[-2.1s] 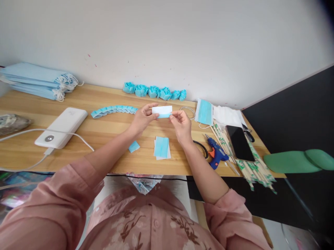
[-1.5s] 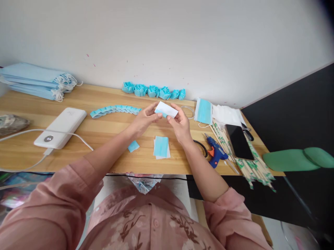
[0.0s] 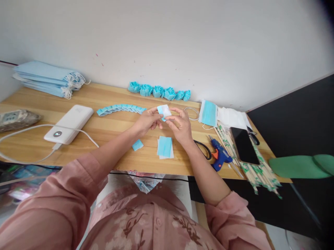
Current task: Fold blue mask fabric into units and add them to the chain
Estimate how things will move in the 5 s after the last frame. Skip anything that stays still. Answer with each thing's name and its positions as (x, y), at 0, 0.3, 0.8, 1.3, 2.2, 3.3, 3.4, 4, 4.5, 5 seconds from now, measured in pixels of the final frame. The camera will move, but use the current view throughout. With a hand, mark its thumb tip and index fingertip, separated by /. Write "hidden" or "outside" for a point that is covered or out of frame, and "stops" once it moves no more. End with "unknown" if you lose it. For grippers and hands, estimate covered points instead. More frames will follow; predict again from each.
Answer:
blue and white mask fabric piece: (164, 112) (164, 111) (165, 111) (165, 115) (170, 121) (164, 122) (165, 122) (166, 121) (165, 122) (167, 119)
left hand: (166, 116)/(168, 112) (168, 116)/(168, 113) (172, 119)/(167, 114) (167, 120)/(167, 111) (169, 120)/(165, 124) (169, 116)/(163, 122) (170, 116)/(164, 122) (168, 115)/(163, 121) stops
right hand: (167, 120)/(165, 120) (170, 117)/(170, 118) (170, 116)/(172, 119) (171, 116)/(171, 111) (171, 115)/(172, 116) (170, 122)/(167, 119) (170, 122)/(167, 120) (179, 111)/(170, 114) (168, 118)/(170, 123) (165, 121)/(166, 122)

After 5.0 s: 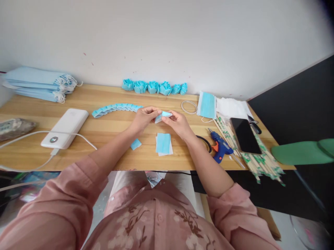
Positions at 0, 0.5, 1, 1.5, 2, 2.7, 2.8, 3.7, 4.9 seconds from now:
blue and white mask fabric piece: (163, 115) (168, 115) (165, 107) (165, 107) (164, 107) (166, 114) (165, 114) (165, 114) (161, 117)
right hand: (161, 117)/(163, 119) (172, 108)/(171, 109) (166, 114)/(167, 115) (168, 112)/(169, 115) (166, 112)/(167, 104) (164, 114)/(166, 116) (164, 114)/(165, 115) (163, 115)/(164, 116) (167, 112)/(165, 113)

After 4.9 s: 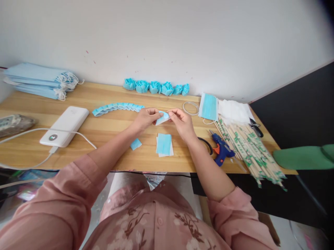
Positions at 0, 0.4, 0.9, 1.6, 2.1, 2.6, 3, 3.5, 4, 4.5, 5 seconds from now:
blue and white mask fabric piece: (163, 117) (163, 119) (164, 120) (165, 115) (167, 114) (163, 108) (165, 110) (166, 112) (168, 114) stops
right hand: (169, 112)/(167, 114) (168, 113)/(167, 116) (166, 115)/(167, 119) (163, 116)/(164, 119) (167, 115)/(171, 120) (168, 113)/(170, 112) (167, 114)/(169, 117) (166, 113)/(167, 115) (170, 110)/(171, 118) (173, 109)/(172, 113) (168, 113)/(169, 116)

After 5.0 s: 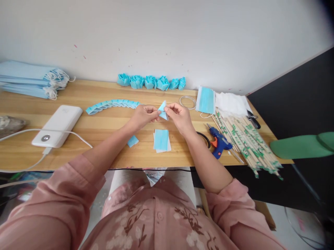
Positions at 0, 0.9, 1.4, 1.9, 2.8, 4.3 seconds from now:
blue and white mask fabric piece: (163, 110) (163, 110) (162, 110) (165, 116) (159, 104) (163, 109)
left hand: (162, 112)/(158, 118) (164, 107)/(158, 117) (163, 105)/(158, 116) (169, 114)/(159, 121) (162, 106)/(154, 115) (160, 111)/(154, 116)

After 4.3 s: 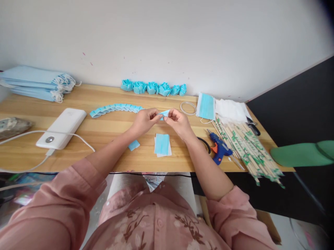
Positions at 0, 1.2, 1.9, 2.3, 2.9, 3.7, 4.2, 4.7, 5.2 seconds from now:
blue and white mask fabric piece: (164, 115) (164, 112) (163, 114) (164, 113) (161, 112) (161, 113) (162, 115) (158, 121) (157, 122)
left hand: (162, 116)/(156, 121) (166, 114)/(159, 118) (166, 115)/(160, 119) (167, 116)/(160, 119) (165, 112)/(157, 116) (165, 114)/(159, 117) (165, 116)/(158, 119) (161, 124)/(154, 125) (158, 125)/(153, 126)
right hand: (163, 118)/(166, 118) (163, 115)/(164, 117) (164, 114)/(165, 118) (164, 114)/(166, 117) (168, 110)/(168, 113) (169, 111)/(165, 115) (168, 114)/(164, 112) (164, 123)/(159, 122) (159, 126)/(158, 127)

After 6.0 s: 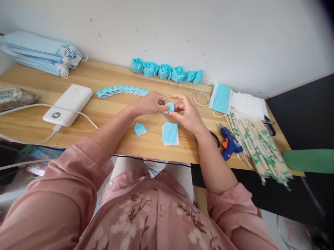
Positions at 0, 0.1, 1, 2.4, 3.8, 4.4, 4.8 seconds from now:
blue and white mask fabric piece: (169, 108) (169, 108) (175, 104) (176, 104) (176, 103) (177, 104) (178, 105)
left hand: (170, 111)/(165, 112) (170, 110)/(166, 112) (171, 108)/(168, 110) (177, 105)/(168, 108) (180, 110)/(171, 112) (179, 108)/(170, 112) (177, 109)/(169, 113)
right hand: (169, 113)/(170, 98) (169, 113)/(170, 95) (172, 108)/(178, 85) (174, 104)/(177, 88) (175, 103)/(178, 88) (178, 100)/(182, 86) (175, 102)/(178, 87)

